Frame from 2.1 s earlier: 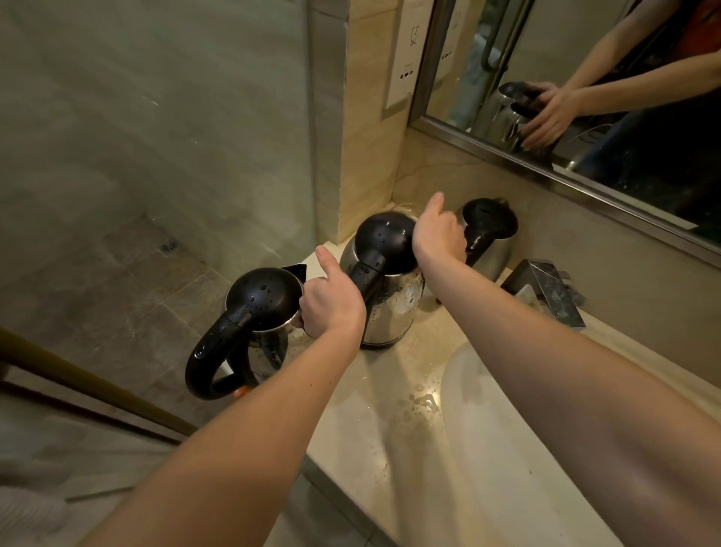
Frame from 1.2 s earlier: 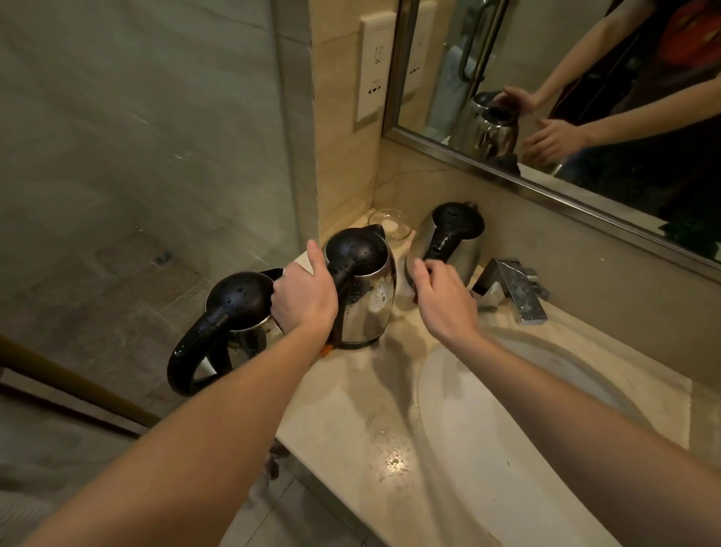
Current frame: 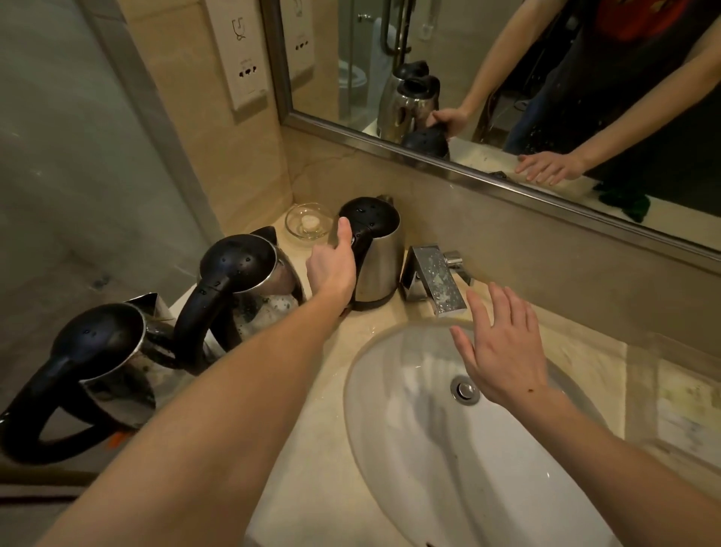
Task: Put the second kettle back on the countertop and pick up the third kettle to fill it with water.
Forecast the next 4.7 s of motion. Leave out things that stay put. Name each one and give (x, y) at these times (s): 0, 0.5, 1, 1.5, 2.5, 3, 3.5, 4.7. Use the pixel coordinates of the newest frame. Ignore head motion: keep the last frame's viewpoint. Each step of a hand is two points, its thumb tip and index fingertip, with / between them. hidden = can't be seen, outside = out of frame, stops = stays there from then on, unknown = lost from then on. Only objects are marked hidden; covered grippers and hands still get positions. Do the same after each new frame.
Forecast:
brushed steel kettle with black lid: (372, 253) (373, 299) (390, 370) (419, 402) (441, 390) (438, 366) (436, 364) (429, 371)
left hand: (341, 211)/(354, 257) (345, 241)/(356, 287) (359, 307)/(365, 366) (369, 333)/(381, 387) (361, 323)/(383, 359) (360, 307)/(389, 344) (361, 306)/(387, 341) (360, 318)/(377, 347)
right hand: (458, 323)/(481, 299) (458, 335)/(480, 316) (479, 327)/(440, 340) (515, 325)/(466, 331) (502, 307)/(471, 303) (492, 278)/(464, 278) (493, 280)/(469, 279) (488, 313)/(453, 318)

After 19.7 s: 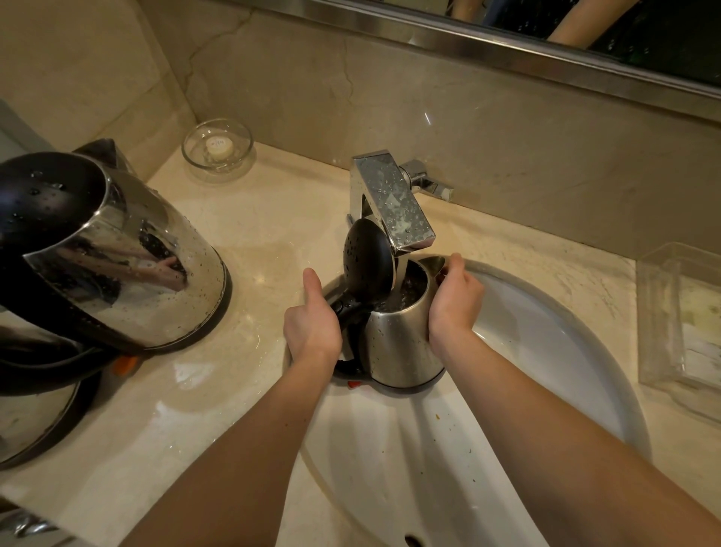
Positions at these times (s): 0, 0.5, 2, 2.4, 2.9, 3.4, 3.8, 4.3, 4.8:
brushed steel kettle with black lid: (394, 326) (395, 327) (397, 326) (398, 327) (399, 326) (399, 322) (398, 325) (400, 346) (411, 402)
left hand: (305, 271)/(329, 307) (304, 270)/(329, 308) (296, 272)/(320, 303) (294, 272)/(322, 302) (294, 273)/(321, 304) (293, 272)/(322, 301) (292, 271)/(321, 299) (300, 276)/(332, 311) (257, 327)/(307, 362)
right hand: (456, 256)/(433, 279) (456, 257)/(433, 278) (444, 260)/(434, 266) (468, 188)/(461, 171) (459, 193)/(447, 177) (480, 214)/(460, 216) (450, 258)/(419, 271) (474, 281)/(437, 292) (520, 312)/(462, 314)

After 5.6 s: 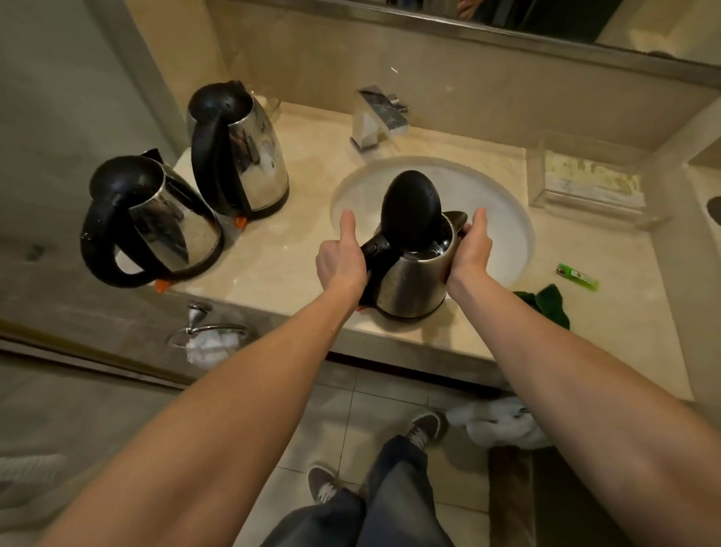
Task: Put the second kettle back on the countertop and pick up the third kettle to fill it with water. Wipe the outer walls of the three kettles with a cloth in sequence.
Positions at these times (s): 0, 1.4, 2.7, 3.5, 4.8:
brushed steel kettle with black lid: (410, 264) (428, 275) (432, 278) (428, 276) (283, 213)
green cloth: (546, 306) (546, 306) (517, 325) (451, 302) (308, 270)
left hand: (341, 211)/(357, 248) (369, 223)/(370, 265) (367, 227)/(373, 273) (364, 224)/(372, 269) (215, 207)/(252, 234)
right hand: (478, 208)/(444, 228) (509, 217)/(519, 234) (543, 286)/(519, 321) (499, 257)/(474, 263) (327, 187)/(308, 214)

